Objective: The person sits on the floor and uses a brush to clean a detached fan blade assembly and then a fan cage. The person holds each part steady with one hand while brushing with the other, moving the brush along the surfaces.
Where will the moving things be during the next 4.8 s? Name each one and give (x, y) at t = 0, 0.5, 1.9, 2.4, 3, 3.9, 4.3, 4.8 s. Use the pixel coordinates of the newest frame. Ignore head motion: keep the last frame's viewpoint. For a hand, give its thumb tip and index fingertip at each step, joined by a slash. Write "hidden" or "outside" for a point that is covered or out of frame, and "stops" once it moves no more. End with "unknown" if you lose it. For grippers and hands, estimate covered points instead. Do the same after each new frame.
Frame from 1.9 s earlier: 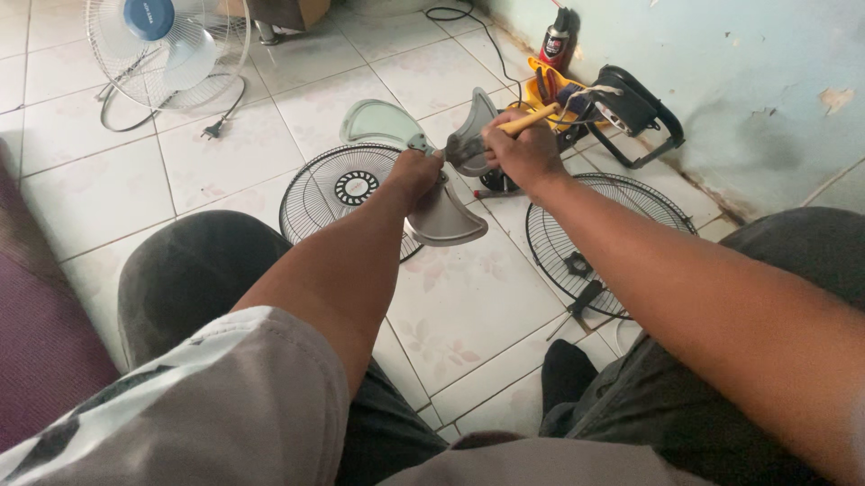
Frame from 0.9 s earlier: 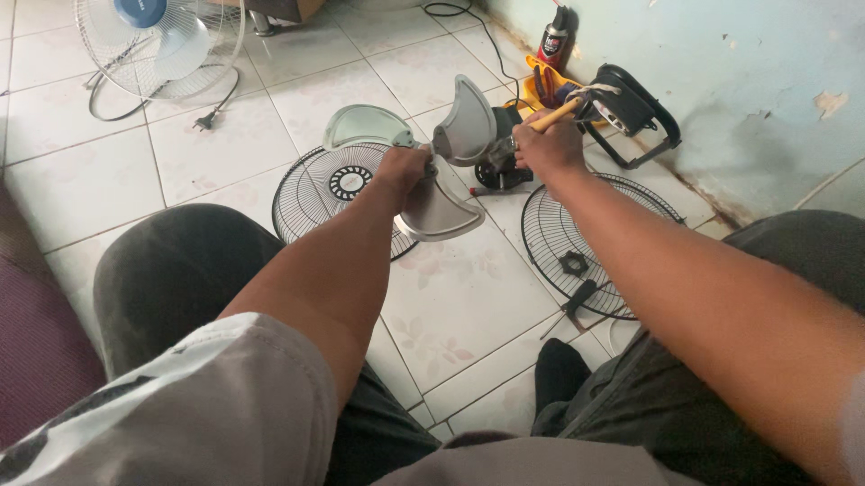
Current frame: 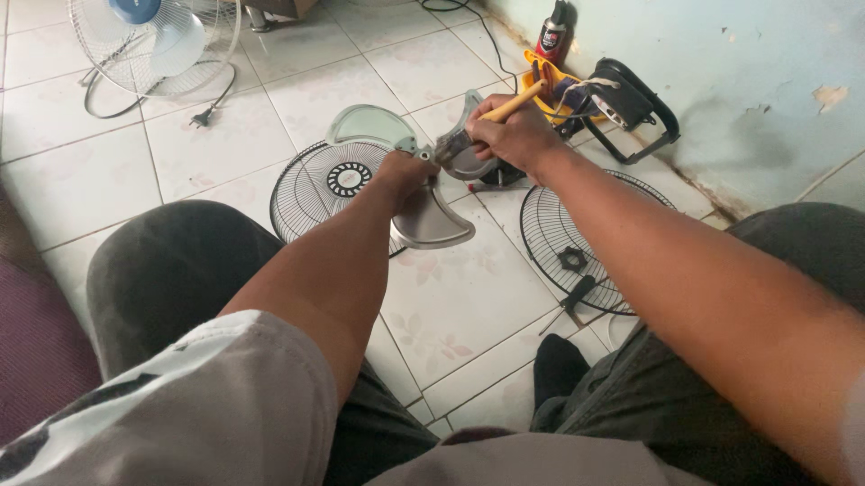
paintbrush with wooden handle: (491, 119) (524, 97) (519, 121) (525, 129) (523, 130) (497, 104) (479, 115) (507, 108)
left hand: (437, 169)/(430, 174) (435, 177)/(430, 182) (432, 175)/(424, 169) (413, 163)/(410, 149) (408, 143)/(395, 153) (420, 138)/(426, 157) (425, 145)/(429, 162) (430, 150)/(430, 168)
right hand: (468, 126)/(470, 127) (506, 99)/(510, 96) (490, 132)/(489, 150) (497, 132)/(485, 149) (496, 127)/(485, 138) (471, 111)/(473, 113) (459, 130)/(461, 125) (484, 117)/(490, 117)

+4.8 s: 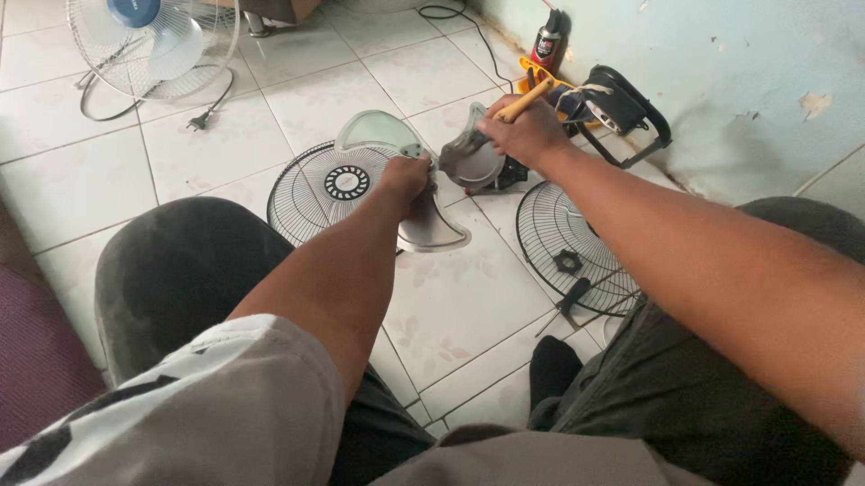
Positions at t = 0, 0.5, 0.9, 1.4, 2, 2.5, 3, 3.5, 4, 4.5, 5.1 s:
paintbrush with wooden handle: (504, 116) (512, 117) (510, 117) (496, 134) (499, 135) (541, 110) (540, 104) (508, 122) (518, 111) (542, 101) (536, 105)
left hand: (428, 156)/(427, 174) (432, 156)/(431, 171) (433, 155)/(434, 171) (428, 153)/(427, 167) (421, 153)/(422, 172) (418, 155)/(409, 171) (431, 165)/(425, 185) stops
right hand: (481, 125)/(487, 125) (493, 124)/(496, 120) (491, 124)/(492, 123) (471, 151)/(471, 148) (475, 152)/(474, 150) (515, 117)/(517, 117) (514, 111)/(517, 108) (488, 135)/(488, 132) (498, 120)/(499, 114) (516, 105)/(521, 103) (512, 109)/(515, 109)

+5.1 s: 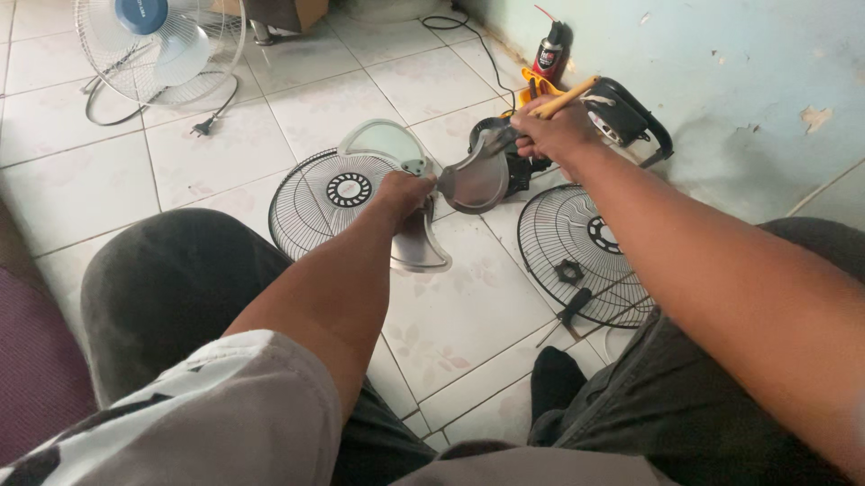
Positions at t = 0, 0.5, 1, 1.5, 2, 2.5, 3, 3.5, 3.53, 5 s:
paintbrush with wooden handle: (538, 115) (536, 121) (513, 127) (515, 121) (560, 120) (518, 141) (499, 138) (520, 115) (517, 115) (494, 135)
left hand: (435, 178)/(428, 196) (431, 174)/(419, 192) (434, 173)/(426, 193) (432, 170)/(425, 190) (426, 167)/(413, 188) (417, 205)/(423, 178) (424, 163)/(412, 182) (429, 169)/(426, 184) (427, 168)/(427, 183) (424, 167)/(433, 177)
right hand: (514, 119)/(517, 119) (513, 121)/(515, 119) (490, 132)/(491, 132) (495, 124)/(494, 125) (533, 122)/(535, 124) (495, 150)/(497, 150) (475, 150)/(475, 150) (496, 120)/(499, 120) (492, 122)/(494, 122) (471, 151)/(469, 149)

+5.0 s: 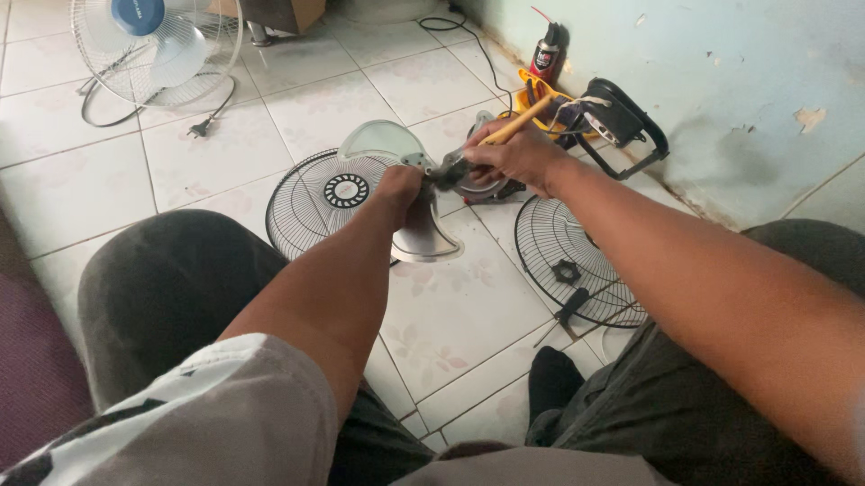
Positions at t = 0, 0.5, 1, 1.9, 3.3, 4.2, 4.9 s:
three-blade metal fan propeller: (427, 171) (435, 184) (441, 193) (439, 200) (437, 210) (432, 219) (441, 222)
paintbrush with wooden handle: (491, 140) (521, 127) (508, 136) (531, 125) (516, 130) (527, 134) (523, 116)
left hand: (422, 171)/(431, 182) (441, 207)/(431, 197) (443, 202)/(443, 197) (441, 206)/(439, 203) (438, 213)/(440, 205) (429, 224)/(433, 220) (438, 226)/(444, 223)
right hand: (468, 156)/(466, 154) (500, 133)/(504, 138) (485, 144)/(489, 140) (505, 130)/(510, 129) (494, 148)/(497, 148) (507, 165)/(507, 157) (497, 129)/(499, 126)

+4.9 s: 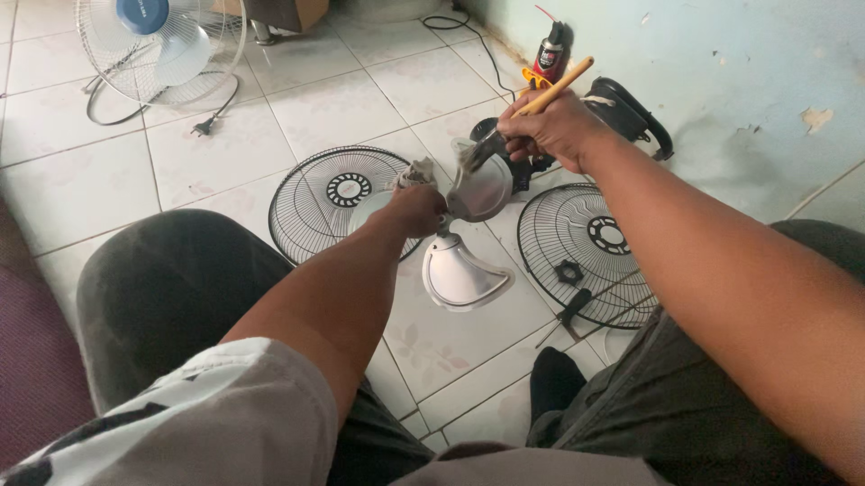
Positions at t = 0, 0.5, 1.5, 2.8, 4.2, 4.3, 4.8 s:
three-blade metal fan propeller: (443, 219) (445, 225) (448, 224) (444, 219) (440, 168) stops
paintbrush with wooden handle: (527, 112) (530, 113) (517, 129) (556, 101) (550, 94) (551, 91) (545, 99)
left hand: (441, 223)/(447, 220) (439, 230)/(450, 224) (445, 232)/(452, 225) (441, 223)/(445, 218) (439, 163)/(440, 171) (437, 163)/(439, 170) (440, 171)/(438, 174)
right hand: (501, 125)/(503, 122) (507, 122)/(511, 114) (496, 142)/(501, 142) (531, 104)/(535, 103) (525, 89)/(530, 90) (525, 89)/(527, 89) (523, 97)/(526, 97)

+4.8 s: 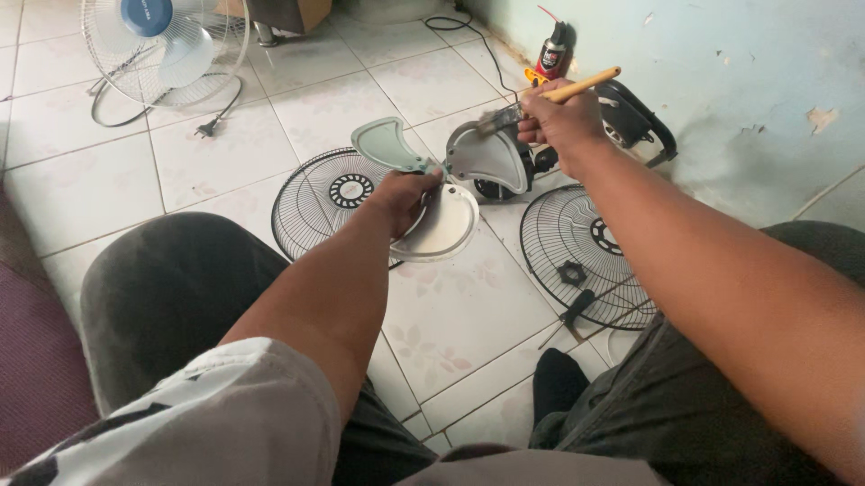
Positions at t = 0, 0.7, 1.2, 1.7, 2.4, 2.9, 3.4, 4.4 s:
three-blade metal fan propeller: (441, 170) (428, 168) stops
paintbrush with wooden handle: (546, 100) (549, 103) (545, 115) (533, 124) (547, 117) (535, 129) (551, 115) (516, 107)
left hand: (441, 172)/(439, 175) (432, 171)/(433, 175) (428, 166)/(430, 174) (425, 161)/(431, 171) (423, 162)/(427, 170) (425, 166)/(427, 169) stops
right hand: (523, 98)/(527, 98) (527, 100)/(529, 99) (519, 117)/(523, 120) (509, 125)/(514, 128) (526, 120)/(532, 123) (515, 141)/(519, 140) (535, 111)/(538, 113) (501, 103)/(502, 105)

